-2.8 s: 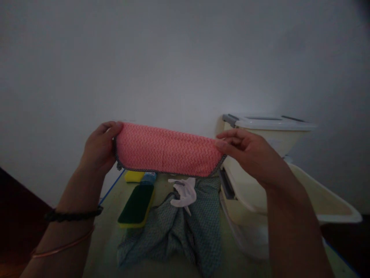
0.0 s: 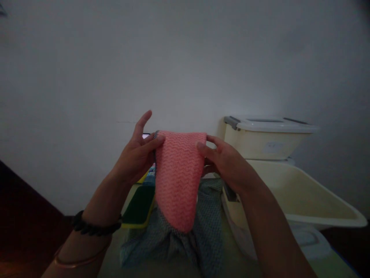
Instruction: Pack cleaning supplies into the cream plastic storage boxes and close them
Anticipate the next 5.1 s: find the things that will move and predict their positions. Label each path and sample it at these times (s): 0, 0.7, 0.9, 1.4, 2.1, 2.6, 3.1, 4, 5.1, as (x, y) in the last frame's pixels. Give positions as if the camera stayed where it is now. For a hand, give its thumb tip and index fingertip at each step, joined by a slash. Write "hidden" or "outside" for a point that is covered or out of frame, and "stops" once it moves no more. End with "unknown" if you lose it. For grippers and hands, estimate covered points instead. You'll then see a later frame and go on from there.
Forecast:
pink cleaning cloth with checkered trim: (179, 178) (187, 161) (194, 164) (177, 183) (185, 179) (196, 197) (183, 177) (185, 184) (189, 198)
left hand: (164, 137)/(149, 112) (170, 147)/(171, 142) (175, 161)/(176, 159) (186, 157)/(184, 160) (180, 170)/(181, 155) (189, 184)/(189, 178) (172, 172)/(174, 171) (182, 173)/(189, 169) (186, 171)/(184, 170)
right hand: (196, 143)/(193, 140) (202, 148)/(201, 139) (204, 146)/(203, 143) (191, 167)/(188, 158) (197, 168)/(196, 162) (196, 175)/(194, 174) (206, 173)/(197, 169) (202, 178)/(198, 174) (204, 176)/(190, 174)

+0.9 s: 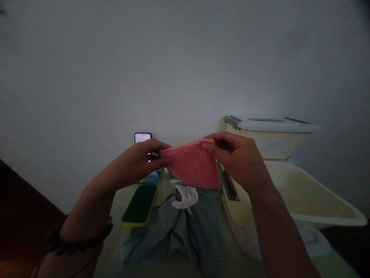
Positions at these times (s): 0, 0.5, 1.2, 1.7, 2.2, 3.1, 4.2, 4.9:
pink cleaning cloth with checkered trim: (194, 163) (176, 182) (184, 178) (196, 196) (182, 176) (184, 183) (188, 196) (188, 185)
left hand: (174, 160)/(175, 158) (185, 156)/(184, 159) (180, 169)/(180, 154) (189, 183)/(188, 177) (171, 171)/(173, 170) (181, 172)/(188, 168) (185, 170)/(184, 169) (179, 165)/(178, 164)
right hand: (203, 145)/(202, 142) (191, 166)/(187, 157) (196, 167)/(195, 161) (195, 174)/(193, 173) (205, 172)/(197, 168) (201, 177)/(198, 173) (203, 175)/(189, 172) (203, 163)/(197, 165)

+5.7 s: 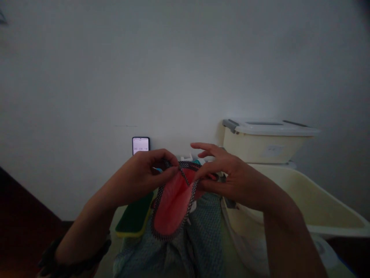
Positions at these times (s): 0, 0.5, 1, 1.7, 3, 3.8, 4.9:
pink cleaning cloth with checkered trim: (179, 195) (175, 194) (180, 186) (192, 203) (165, 211) (170, 215) (169, 210)
left hand: (180, 171)/(179, 173) (178, 162)/(173, 160) (178, 163)/(177, 159) (180, 187)/(180, 183) unknown
right hand: (199, 184)/(191, 185) (199, 180)/(192, 181) (196, 188)/(195, 166) (191, 184)/(197, 181) (190, 243)/(179, 232) (200, 210)/(194, 210) (223, 197)/(219, 191)

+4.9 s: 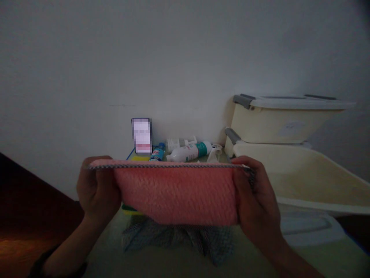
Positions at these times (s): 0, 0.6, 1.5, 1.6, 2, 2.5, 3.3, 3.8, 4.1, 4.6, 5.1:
pink cleaning cloth with checkered trim: (176, 190) (173, 195) (181, 200) (184, 197) (186, 196) (184, 188) (192, 191) (184, 201) (189, 198) (193, 200) (192, 197)
left hand: (108, 160)/(114, 167) (156, 173)/(143, 150) (160, 243)/(173, 205) (162, 254)/(179, 207) (146, 208)/(163, 194) (156, 179)/(151, 172) (153, 175)/(156, 169) (174, 198)/(167, 189) (177, 201)/(176, 201) (179, 218)/(184, 211) (180, 215)/(182, 213)
right hand: (236, 176)/(232, 170) (193, 210)/(188, 191) (204, 211)/(198, 216) (208, 199)/(202, 204) (214, 212)/(213, 216) (209, 201)/(201, 181) (220, 201)/(214, 202) (197, 228)/(191, 220) (198, 210)/(196, 210) (199, 216)/(206, 222) (202, 222)/(205, 218)

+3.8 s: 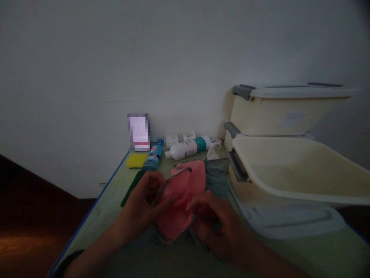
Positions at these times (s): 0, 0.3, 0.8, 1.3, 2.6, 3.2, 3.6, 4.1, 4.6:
pink cleaning cloth with checkered trim: (182, 197) (187, 194) (191, 195) (190, 193) (192, 167) (202, 170) (208, 172) (202, 170) (187, 166)
left hand: (172, 193)/(164, 185) (174, 197)/(174, 197) (177, 214)/(182, 207) (178, 211)/(180, 209) (175, 123)/(174, 112) (176, 121)/(170, 107) (173, 124)/(170, 112) (181, 121)/(176, 105) (162, 98)/(148, 89)
right hand: (195, 223)/(188, 215) (196, 205)/(194, 205) (198, 210)/(204, 217) (200, 216)/(203, 213) (213, 138)/(201, 123) (221, 132)/(217, 127) (223, 131)/(225, 126) (219, 147)/(220, 133) (220, 138)/(222, 131)

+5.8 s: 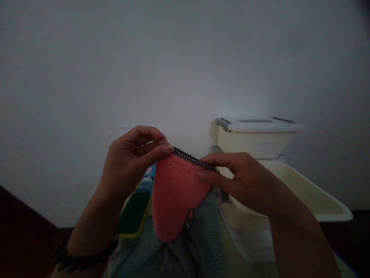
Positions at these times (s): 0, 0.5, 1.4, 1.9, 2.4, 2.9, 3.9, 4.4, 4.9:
pink cleaning cloth with checkered trim: (177, 189) (186, 198) (204, 192) (218, 179) (215, 180) (216, 187) (182, 169) (189, 168) (194, 167)
left hand: (171, 149)/(164, 142) (196, 164)/(188, 156) (201, 186)/(197, 177) (179, 197)/(172, 192) (167, 211)/(175, 196) (208, 194)/(203, 193) (175, 141)/(173, 128) (173, 145)/(173, 129) (175, 159)/(174, 146)
right hand: (200, 174)/(191, 171) (198, 173)/(195, 169) (223, 138)/(221, 141) (255, 123)/(253, 128) (250, 124)/(248, 130) (215, 143)/(213, 146) (213, 144)/(205, 176) (208, 147)/(211, 162) (212, 148)/(219, 135)

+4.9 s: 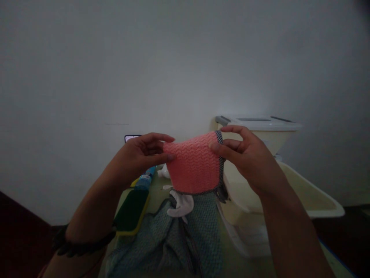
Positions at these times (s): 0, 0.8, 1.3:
pink cleaning cloth with checkered trim: (194, 164) (189, 168) (183, 174)
left hand: (175, 156)/(174, 142) (173, 152)/(173, 153) (178, 141)/(178, 144)
right hand: (212, 145)/(219, 133) (213, 150)/(209, 146) (203, 150)/(202, 147)

